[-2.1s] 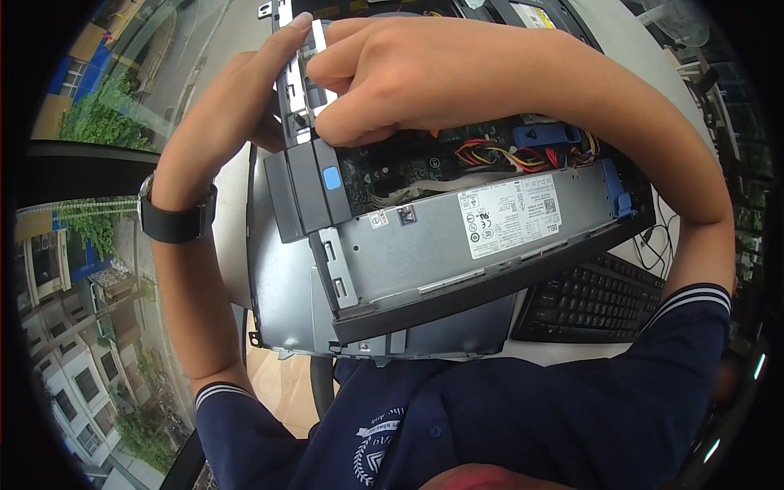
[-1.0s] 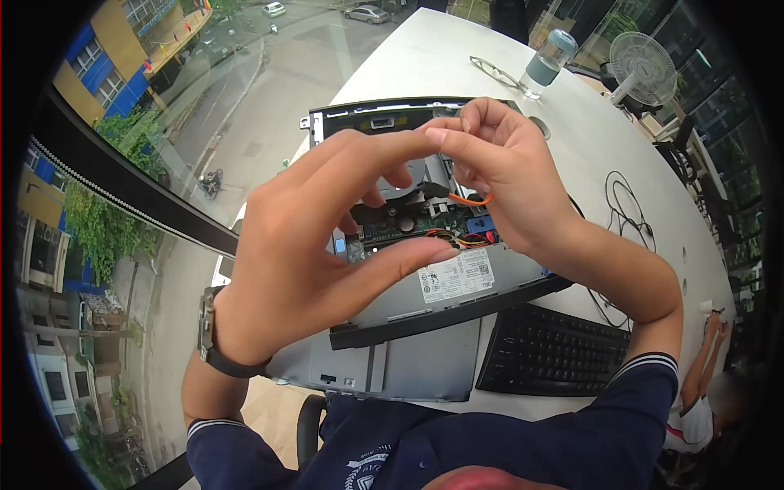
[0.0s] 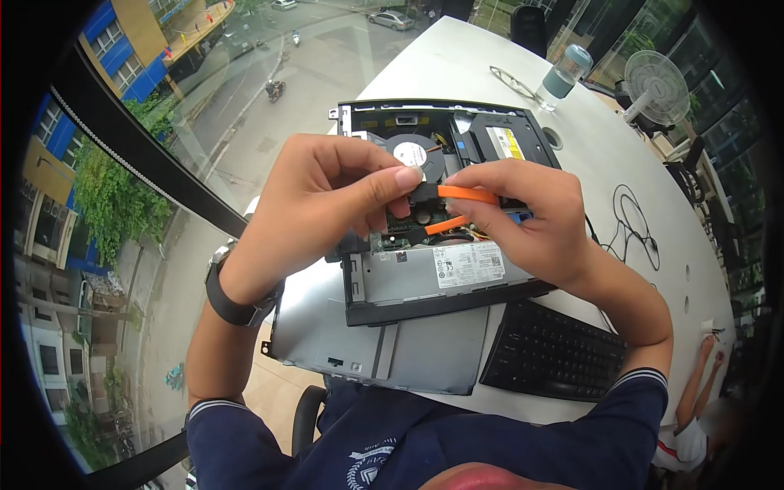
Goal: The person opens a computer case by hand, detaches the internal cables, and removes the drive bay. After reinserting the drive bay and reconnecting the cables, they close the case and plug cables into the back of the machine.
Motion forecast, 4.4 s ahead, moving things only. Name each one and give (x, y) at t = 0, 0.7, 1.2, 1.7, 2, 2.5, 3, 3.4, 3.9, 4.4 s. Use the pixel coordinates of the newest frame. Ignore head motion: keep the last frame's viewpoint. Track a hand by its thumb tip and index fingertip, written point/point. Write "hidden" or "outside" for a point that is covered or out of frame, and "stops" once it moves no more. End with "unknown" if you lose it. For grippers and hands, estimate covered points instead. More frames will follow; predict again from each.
orange SATA cable: (480, 198) (497, 202) (496, 257) (442, 231) (434, 237) (447, 240) (406, 207) hidden hidden hidden
left hand: (412, 177)/(410, 187) (423, 282)/(429, 236) (410, 271)/(422, 237) (411, 272)/(421, 235) (416, 268)/(425, 231) (406, 242)/(409, 211) (367, 175)/(365, 158) (349, 164)/(352, 146) (340, 170)/(344, 152) (338, 173)/(341, 153)
right hand: (463, 208)/(456, 183) (480, 208)/(471, 178) (471, 287)/(462, 239) (450, 260)/(461, 263) (442, 254)/(453, 250) (439, 247)/(441, 222) (413, 209)/(413, 204) (395, 208)/(397, 205) (394, 208)/(389, 202) (391, 209)/(387, 205)

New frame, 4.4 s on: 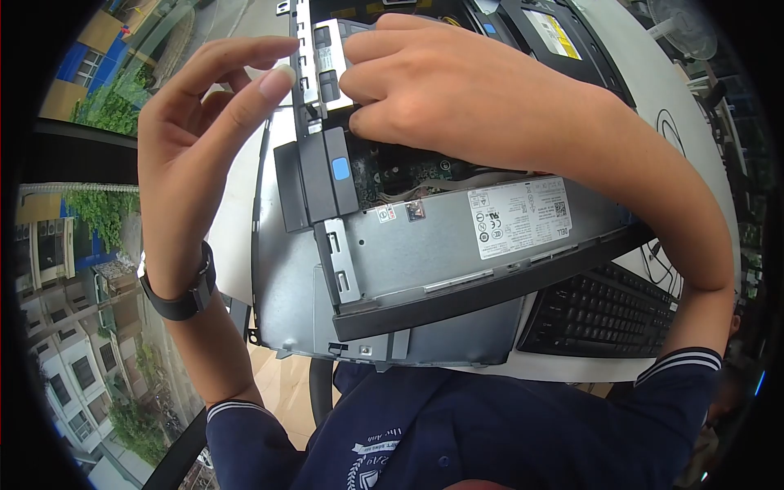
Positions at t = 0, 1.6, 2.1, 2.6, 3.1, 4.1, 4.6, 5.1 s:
orange SATA cable: hidden hidden hidden hidden (482, 105) (399, 123) (387, 121) (389, 123)

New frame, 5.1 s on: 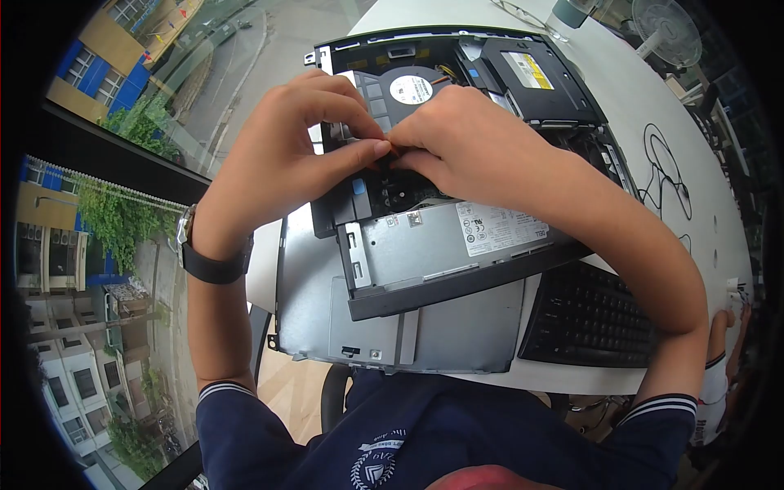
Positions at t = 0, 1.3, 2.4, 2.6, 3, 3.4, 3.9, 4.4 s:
black desktop computer case: (441, 202) (478, 146) outside outside outside outside outside outside
orange SATA cable: (393, 149) (397, 7) stops
metal case side panel: (392, 325) (392, 325) (392, 325) (392, 325) (392, 325) (392, 325) (392, 325) (423, 267)
left hand: (376, 153)/(370, 139) (355, 70)/(378, 101) unknown
right hand: (410, 159)/(413, 153) (584, 78)/(551, 106) unknown

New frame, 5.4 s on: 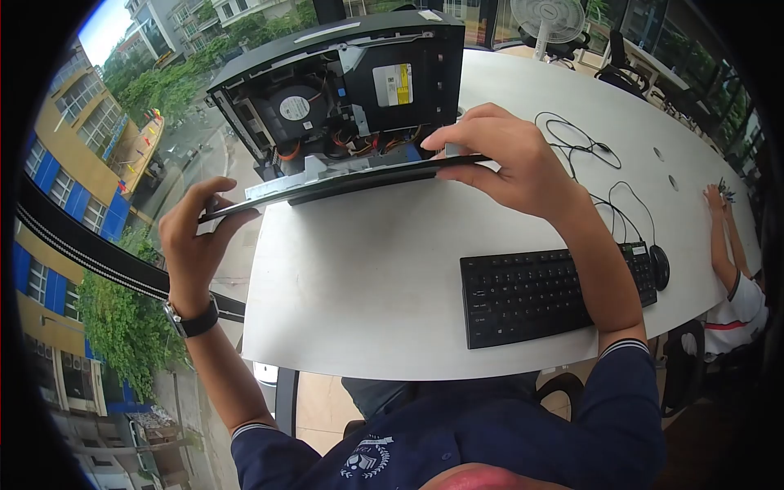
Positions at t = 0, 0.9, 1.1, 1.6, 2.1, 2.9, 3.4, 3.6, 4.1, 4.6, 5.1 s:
black desktop computer case: (345, 104) (343, 93) (343, 97) (346, 111) (310, 151) (330, 118) (370, 130) (381, 132) (361, 131) (353, 133) (330, 137)
metal case side panel: (349, 181) (350, 119) (350, 120) (350, 134) hidden hidden hidden hidden hidden hidden hidden
thick black power cable: (503, 155) (503, 155) (503, 155) (503, 155) (503, 155) (503, 155) (503, 155) (503, 155) (503, 155) (517, 146) (524, 147)
left hand: (245, 212)/(228, 182) (242, 99)/(238, 80) (244, 97)/(247, 88) (220, 89)/(244, 101) (230, 109)/(261, 105) (388, 181)/(188, 189) (233, 142)/(230, 85) (223, 129)/(253, 91) (195, 143)/(225, 120) (183, 150)/(217, 115) (175, 149)/(208, 113)
right hand: (442, 175)/(432, 148) (431, 63)/(434, 40) (430, 62)/(430, 42) (453, 72)/(419, 79) (408, 123)/(365, 144) (346, 74)/(332, 104) (499, 119)/(474, 114) (503, 137)/(473, 138) (540, 156)/(519, 162) (521, 177)/(513, 171) (521, 214)/(506, 205)

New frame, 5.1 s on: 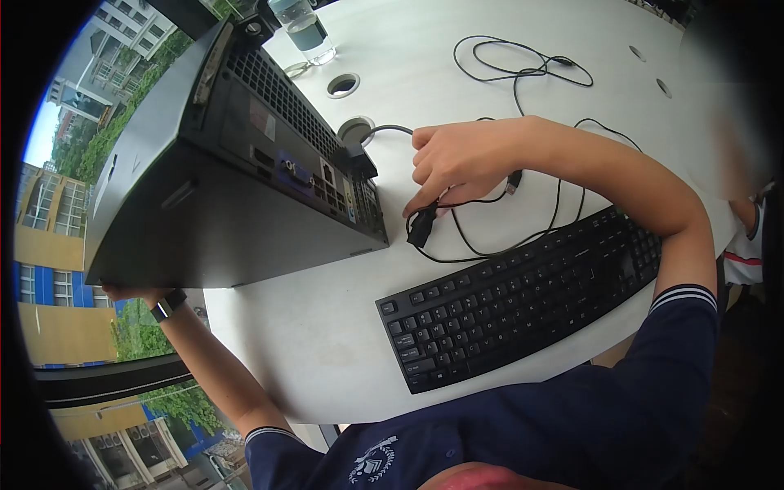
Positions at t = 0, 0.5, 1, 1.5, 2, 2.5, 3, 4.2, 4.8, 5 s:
black desktop computer case: (227, 178) (228, 173) (229, 171) (231, 164) (236, 164) (235, 161) (219, 170) (228, 180) (225, 178) (230, 173)
thick black power cable: (410, 132) (418, 121) (426, 141) (413, 148) (407, 221) (459, 167) stops
black keyboard USB cable: (466, 251) (466, 251) (466, 251) (466, 251) (466, 251) (468, 194) (473, 304) (483, 227) stops
black mouse USB cable: (521, 71) (521, 71) (521, 71) (521, 71) (521, 71) (521, 71) (521, 71) (517, 72) (509, 70) (503, 71)
left hand: (103, 288)/(109, 236) (101, 295)/(105, 237) (101, 292)/(107, 233) (101, 292)/(107, 232) (103, 276)/(111, 227) (105, 266)/(116, 226) (101, 273)/(113, 221) (111, 273)/(118, 237) (115, 265)/(125, 230) (115, 267)/(129, 224)
right hand: (444, 219)/(422, 211) (416, 208)/(415, 182) (411, 212)/(427, 198) (399, 200)/(418, 207) (393, 183)/(410, 173) (535, 148)/(532, 139) (388, 208)/(380, 192) (556, 60)/(553, 55) (537, 27)/(536, 22) (509, 31)/(524, 32)

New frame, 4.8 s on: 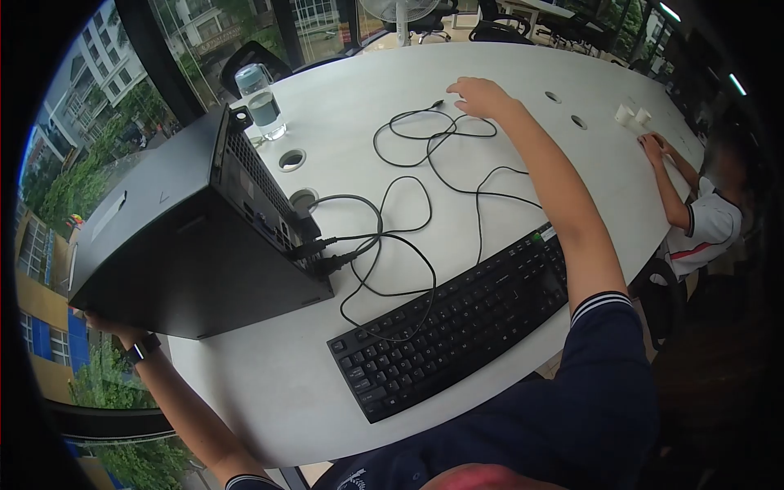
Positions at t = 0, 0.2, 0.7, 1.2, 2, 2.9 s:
left hand: (89, 305)/(98, 273) (89, 305)/(104, 268) (80, 321)/(87, 278) stops
right hand: (454, 95)/(454, 90) (431, 101)/(445, 100) (332, 189)/(335, 194) (323, 238)/(331, 240) (327, 236)/(324, 229) (318, 233)/(312, 229)

